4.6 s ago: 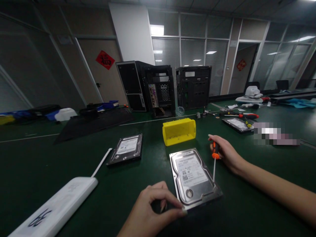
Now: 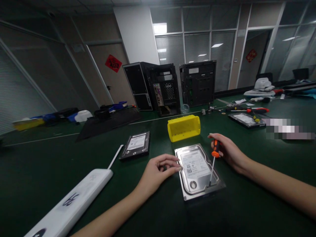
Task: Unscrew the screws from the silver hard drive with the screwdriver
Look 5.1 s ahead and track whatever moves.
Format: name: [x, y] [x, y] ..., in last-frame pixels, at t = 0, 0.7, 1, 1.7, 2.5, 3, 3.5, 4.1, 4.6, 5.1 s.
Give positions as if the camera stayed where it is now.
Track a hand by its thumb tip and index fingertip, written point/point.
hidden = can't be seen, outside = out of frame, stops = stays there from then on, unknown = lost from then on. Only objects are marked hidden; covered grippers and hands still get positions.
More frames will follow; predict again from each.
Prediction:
left hand: [180, 169]/[179, 161] [180, 169]/[179, 161] [180, 169]/[178, 161] [180, 168]/[179, 163] [181, 168]/[180, 160] [180, 168]/[180, 162] [180, 169]/[180, 162] [178, 167]/[178, 159] [175, 170]/[175, 151] [174, 173]/[177, 153]

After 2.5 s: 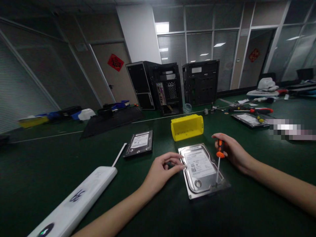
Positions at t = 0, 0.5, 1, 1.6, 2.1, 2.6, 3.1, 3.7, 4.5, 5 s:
left hand: [185, 166]/[183, 159] [184, 166]/[184, 160] [184, 167]/[183, 160] [181, 165]/[182, 157] [178, 168]/[179, 150] [178, 171]/[181, 151] [179, 172]/[182, 151] [180, 172]/[180, 148] stops

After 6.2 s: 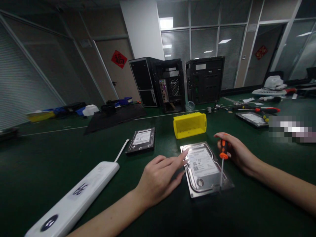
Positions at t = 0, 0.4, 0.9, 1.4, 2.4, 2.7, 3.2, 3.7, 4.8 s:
orange and black screwdriver: [223, 155] [223, 156] [222, 156] [227, 151] [196, 131] [194, 135] stops
left hand: [181, 173]/[187, 153] [180, 174]/[191, 159] [180, 173]/[187, 152] [181, 171]/[186, 151] [184, 170]/[187, 164] [184, 166]/[188, 164] stops
right hand: [219, 134]/[214, 137] [220, 135]/[214, 138] [219, 136]/[214, 137] [222, 132]/[216, 135] [196, 123]/[190, 111] [192, 132]/[187, 117] [195, 131]/[189, 114] [195, 132]/[189, 115] [194, 132]/[190, 111]

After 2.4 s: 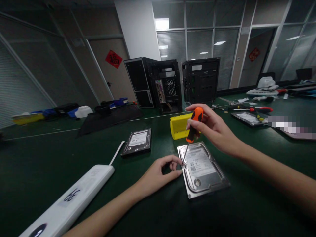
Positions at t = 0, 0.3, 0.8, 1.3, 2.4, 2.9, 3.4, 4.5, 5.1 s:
orange and black screwdriver: [193, 131] [191, 135] [192, 134] [192, 135] [192, 135] [193, 135] [192, 135] [182, 133] [176, 136]
right hand: [193, 124]/[186, 111] [189, 133]/[184, 118] [192, 132]/[186, 114] [191, 133]/[186, 115] [191, 132]/[187, 111] [190, 134]/[188, 114] [191, 132]/[188, 112] [174, 128]/[174, 112] [172, 138]/[165, 125]

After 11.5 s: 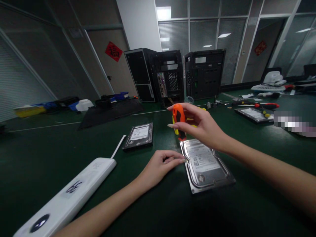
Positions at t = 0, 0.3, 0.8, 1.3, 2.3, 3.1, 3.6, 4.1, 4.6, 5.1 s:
right hand: [174, 129]/[169, 111] [174, 128]/[170, 110] [178, 124]/[174, 106] [177, 124]/[174, 104] [176, 126]/[172, 106] [177, 125]/[174, 105] [178, 122]/[176, 101] [177, 125]/[175, 105] [181, 119]/[172, 105] [176, 128]/[175, 108]

